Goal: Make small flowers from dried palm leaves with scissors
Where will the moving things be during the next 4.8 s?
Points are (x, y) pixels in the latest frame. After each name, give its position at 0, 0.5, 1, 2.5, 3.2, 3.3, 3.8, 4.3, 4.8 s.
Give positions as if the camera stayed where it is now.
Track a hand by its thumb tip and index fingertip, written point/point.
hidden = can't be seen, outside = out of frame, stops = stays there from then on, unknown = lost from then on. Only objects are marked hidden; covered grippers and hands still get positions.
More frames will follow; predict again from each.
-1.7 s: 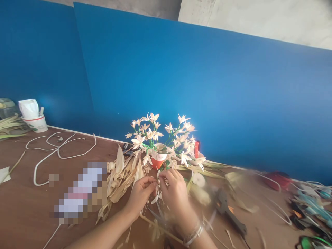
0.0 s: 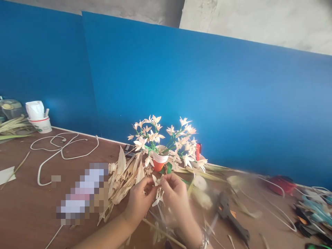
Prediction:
right hand: (162, 179)/(161, 183) (162, 180)/(161, 183) (162, 181)/(161, 185) (159, 186)/(157, 189) (161, 185)/(158, 187) (161, 185)/(158, 186) (166, 180)/(163, 183) (161, 182)/(163, 188) (161, 181)/(162, 187)

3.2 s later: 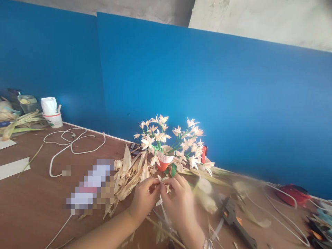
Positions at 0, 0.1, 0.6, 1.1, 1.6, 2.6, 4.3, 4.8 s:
small pale palm-leaf flower: (160, 180) (160, 180) (161, 180) (163, 183) (162, 184) (161, 179) (168, 180) (168, 182)
black hot glue gun: (234, 221) (234, 221) (234, 221) (234, 221) (234, 221) (234, 221) hidden (238, 212)
left hand: (159, 184)/(161, 187) (159, 184)/(161, 187) (162, 181)/(159, 184) (163, 185)/(161, 188) (165, 187)/(162, 192) (165, 184)/(160, 187) (172, 190)/(168, 196) (172, 193)/(170, 193)
right hand: (166, 185)/(163, 187) (166, 185)/(163, 186) (171, 180)/(167, 183) (166, 182)/(168, 189) (167, 182)/(168, 187) (167, 177)/(168, 185) (205, 209)/(207, 213) (234, 215)/(233, 209)

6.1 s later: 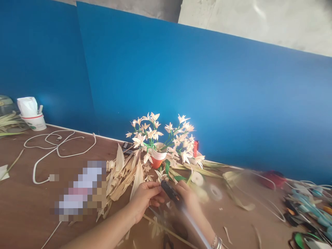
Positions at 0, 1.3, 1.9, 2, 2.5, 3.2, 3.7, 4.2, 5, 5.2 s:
black hot glue gun: (173, 194) (174, 195) (174, 195) (174, 195) (174, 195) (174, 195) (174, 195) (173, 195) (189, 204) (216, 206)
left hand: (166, 186)/(164, 188) (165, 187)/(164, 189) (165, 187)/(164, 189) (165, 187)/(164, 189) (165, 187)/(164, 188) (165, 186)/(164, 189) (165, 187)/(164, 189) (165, 186)/(164, 190) (162, 184)/(162, 186) (161, 181)/(160, 183)
right hand: (173, 200)/(173, 200) (174, 200)/(175, 202) (174, 199)/(175, 202) (174, 199)/(176, 203) (175, 199)/(176, 203) (175, 200)/(177, 204) (174, 200)/(178, 205) (174, 200)/(177, 205) (194, 206)/(195, 209) (223, 212)/(214, 200)

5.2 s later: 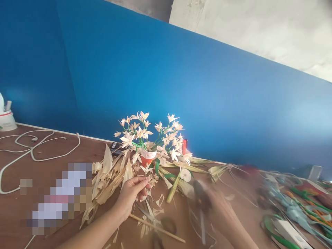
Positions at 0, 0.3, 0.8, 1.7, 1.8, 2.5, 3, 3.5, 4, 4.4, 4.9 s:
small pale palm-leaf flower: (146, 170) (137, 165) (135, 168) (144, 173) (144, 172) (148, 178) (146, 172) (150, 182) stops
pale palm-leaf petal piece: hidden (146, 194) hidden hidden hidden (149, 180) hidden hidden hidden hidden hidden
left hand: (150, 180)/(149, 181) (141, 174)/(142, 173) (138, 175)/(139, 175) (145, 180)/(146, 181) (145, 179)/(146, 180) (149, 182)/(149, 187) (149, 180)/(149, 184) (152, 184)/(151, 190) (153, 186)/(152, 192) stops
right hand: (207, 204)/(200, 194) (209, 204)/(205, 193) (146, 187)/(139, 188) (148, 196)/(142, 198) (148, 196)/(143, 198) (152, 183)/(152, 184) (153, 181)/(149, 183) (157, 179)/(151, 181) stops

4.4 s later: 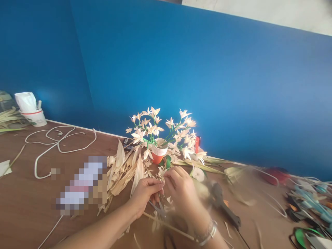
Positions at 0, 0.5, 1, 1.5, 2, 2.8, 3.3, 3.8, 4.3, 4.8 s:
left hand: (165, 184)/(164, 190) (165, 184)/(164, 190) (165, 181)/(165, 184) (165, 181)/(164, 178) (161, 181)/(160, 181) (158, 183)/(157, 186) (157, 184)/(157, 190) (154, 180)/(154, 185) (156, 182)/(155, 185) (157, 178)/(156, 182)
right hand: (169, 176)/(165, 180) (167, 177)/(164, 180) (170, 177)/(167, 170) (165, 174)/(170, 184) (162, 179)/(167, 188) (165, 177)/(166, 181) (164, 176)/(166, 180) (157, 187)/(154, 187) (155, 190)/(151, 191) (161, 179)/(159, 182)

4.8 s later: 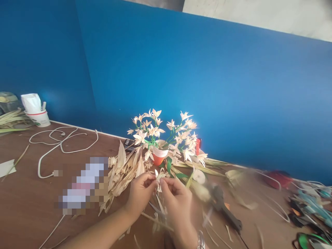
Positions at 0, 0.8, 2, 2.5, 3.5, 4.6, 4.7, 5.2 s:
right hand: (162, 180)/(159, 184) (161, 183)/(159, 184) (165, 181)/(162, 184) (164, 184)/(159, 185) (166, 180)/(163, 180) (158, 185)/(164, 194) stops

